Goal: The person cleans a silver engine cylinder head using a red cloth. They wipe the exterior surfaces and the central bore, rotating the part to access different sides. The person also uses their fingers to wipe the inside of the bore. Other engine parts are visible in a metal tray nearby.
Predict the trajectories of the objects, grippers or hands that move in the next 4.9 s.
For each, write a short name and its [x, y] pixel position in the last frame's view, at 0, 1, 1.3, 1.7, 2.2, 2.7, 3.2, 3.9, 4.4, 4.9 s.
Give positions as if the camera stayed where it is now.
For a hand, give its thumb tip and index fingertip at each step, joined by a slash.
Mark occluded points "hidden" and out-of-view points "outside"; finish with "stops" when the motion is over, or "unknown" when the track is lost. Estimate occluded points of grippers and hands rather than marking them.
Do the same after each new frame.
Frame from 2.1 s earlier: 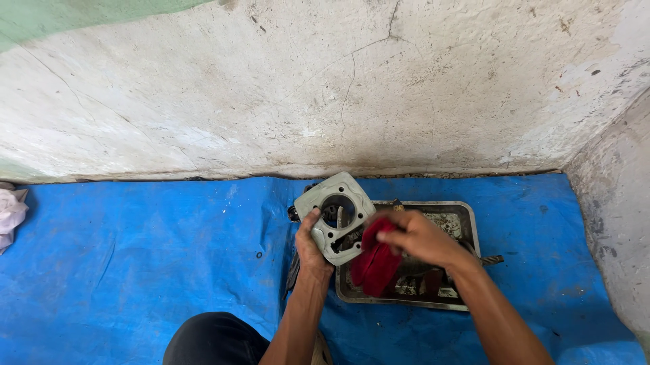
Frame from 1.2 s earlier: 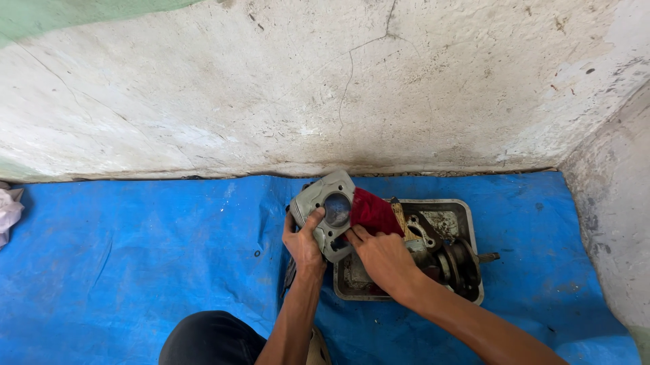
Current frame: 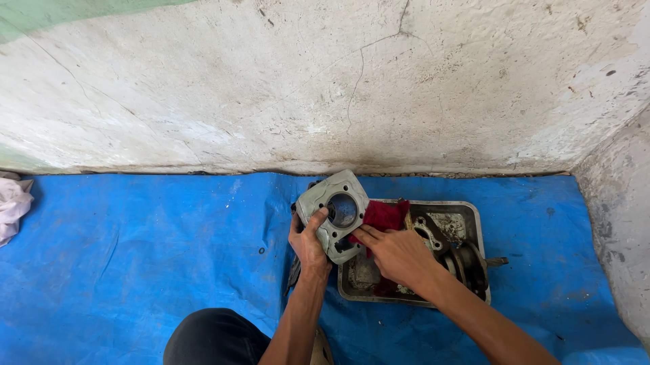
red cloth: [383, 218] [376, 247] [376, 234] [373, 231] [377, 234] [384, 238] [363, 249] [375, 236] [381, 224] [374, 246]
right hand: [378, 254]/[352, 226] [373, 242]/[374, 226] [374, 255]/[352, 233] [373, 257]/[358, 238] [363, 259]/[346, 245] [347, 257]/[345, 250] [353, 247]/[357, 249] [349, 259]/[348, 255] [366, 262]/[361, 241] [357, 241]/[354, 232]

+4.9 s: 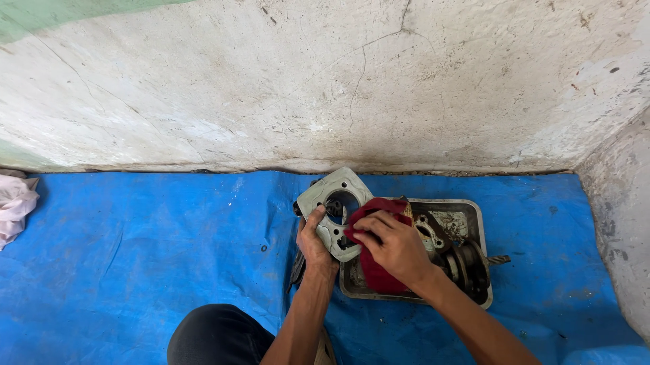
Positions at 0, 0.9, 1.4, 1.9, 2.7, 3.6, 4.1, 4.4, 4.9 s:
silver engine cylinder head: [336, 213] [343, 217] [345, 217] [348, 218] [343, 216] [343, 216] [332, 209] stops
red cloth: [379, 243] [375, 243] [374, 238] [375, 244] [374, 248] [370, 241] [372, 236] [362, 234] [373, 233]
left hand: [320, 210]/[319, 201] [328, 212]/[323, 201] [329, 213]/[324, 200] [339, 215]/[327, 205] [329, 212]/[316, 201] [332, 215]/[319, 198] [314, 210]/[306, 196] [308, 210]/[310, 198] [311, 210]/[312, 199]
right hand: [361, 238]/[358, 229] [379, 258]/[354, 249] [367, 266]/[358, 240] [378, 260]/[367, 249] [381, 252]/[361, 234] [376, 255]/[361, 235] [376, 250]/[358, 234] [362, 267]/[345, 250] [378, 246]/[365, 232]

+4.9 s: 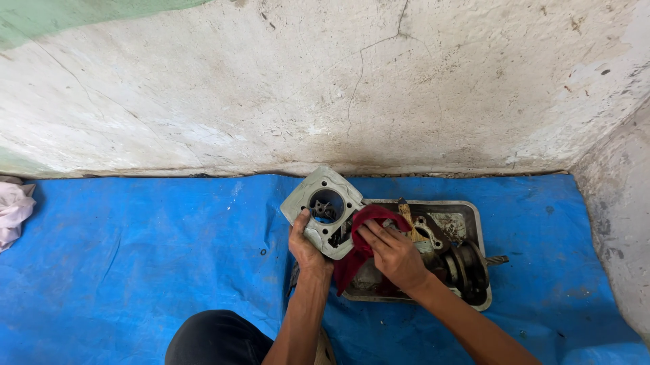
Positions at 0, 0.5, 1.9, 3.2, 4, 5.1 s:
silver engine cylinder head: [324, 212] [327, 214] [342, 220] [356, 222] [352, 229] [363, 243]
red cloth: [368, 235] [395, 212] [373, 263] [396, 203] [439, 182] [458, 211]
wooden-handled paintbrush: [413, 232] [413, 232] [413, 232] [413, 232] [413, 232] [460, 206]
left hand: [306, 212]/[307, 202] [305, 214]/[313, 202] [324, 216]/[324, 206] [330, 208]/[324, 206] [303, 215]/[332, 200] [317, 218]/[343, 209]
right hand: [373, 248]/[360, 234] [404, 211]/[398, 191] [379, 259]/[369, 244] [399, 208]/[382, 203] [441, 176]/[447, 164] [454, 217]/[473, 214]

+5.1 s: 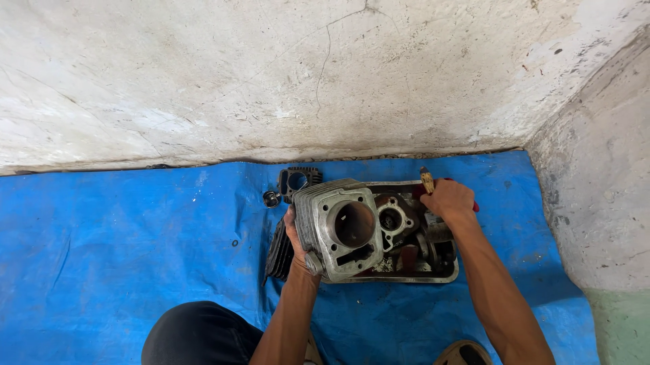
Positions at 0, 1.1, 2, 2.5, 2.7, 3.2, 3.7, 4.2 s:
silver engine cylinder head: [338, 229] [355, 224] [392, 199] [388, 204] [389, 204] [392, 205] stops
red cloth: [425, 193] [512, 237] [414, 246] [411, 246] [417, 248] [420, 253] [434, 266] [429, 256]
wooden-handled paintbrush: [430, 187] [442, 214] stops
left hand: [290, 207]/[317, 197] [310, 201]/[335, 189] [366, 155]/[383, 172] [386, 186]/[359, 174] [386, 187]/[356, 175] [390, 189]/[372, 176] [391, 187]/[364, 174] [391, 184]/[365, 174]
right hand: [422, 199]/[438, 194] [464, 221]/[456, 202] [403, 225]/[408, 202] [406, 230]/[417, 197] [431, 259]/[436, 232] [430, 269]/[434, 253] [454, 265]/[456, 260] [425, 283]/[440, 267]

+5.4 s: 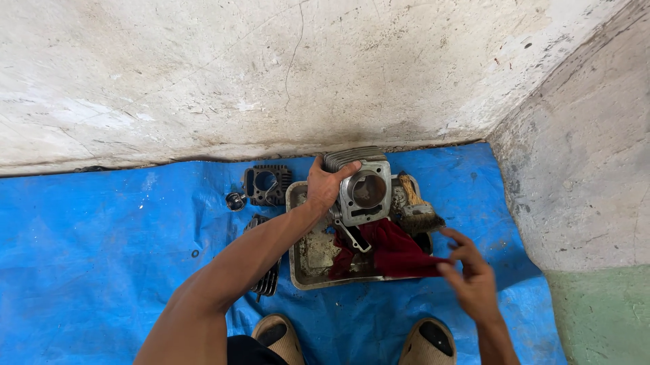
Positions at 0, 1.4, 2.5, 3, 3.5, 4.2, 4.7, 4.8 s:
red cloth: [398, 251] [384, 222] [390, 219] [391, 220] [389, 218] stops
left hand: [358, 164]/[331, 157] [365, 176]/[344, 165] [366, 179]/[329, 161] [364, 180]/[329, 162] [363, 180]/[338, 164] [361, 178]/[333, 161] stops
right hand: [432, 265]/[439, 260] [373, 241]/[369, 223] [381, 242]/[385, 244] [385, 240]/[388, 237] [380, 239]/[386, 238] [387, 237]/[384, 232] [374, 239]/[371, 240] [374, 238]/[375, 235]

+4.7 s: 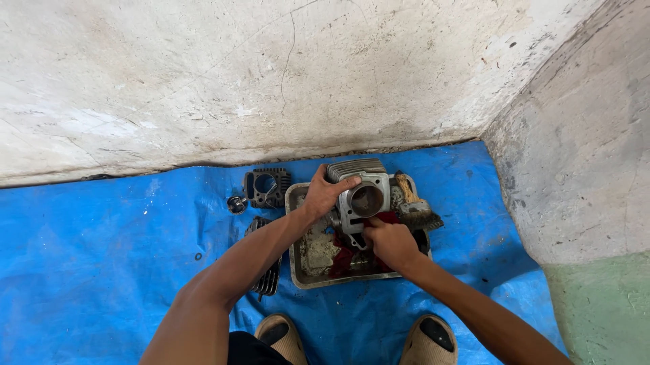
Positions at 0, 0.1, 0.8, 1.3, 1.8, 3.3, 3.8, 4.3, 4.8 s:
right hand: [374, 240]/[371, 241] [374, 238]/[375, 236] [377, 247]/[371, 246] [375, 242]/[372, 242] [371, 245]/[363, 241] [365, 245]/[353, 221] [356, 234]/[351, 224] [352, 238]/[351, 225] [357, 238]/[352, 230]

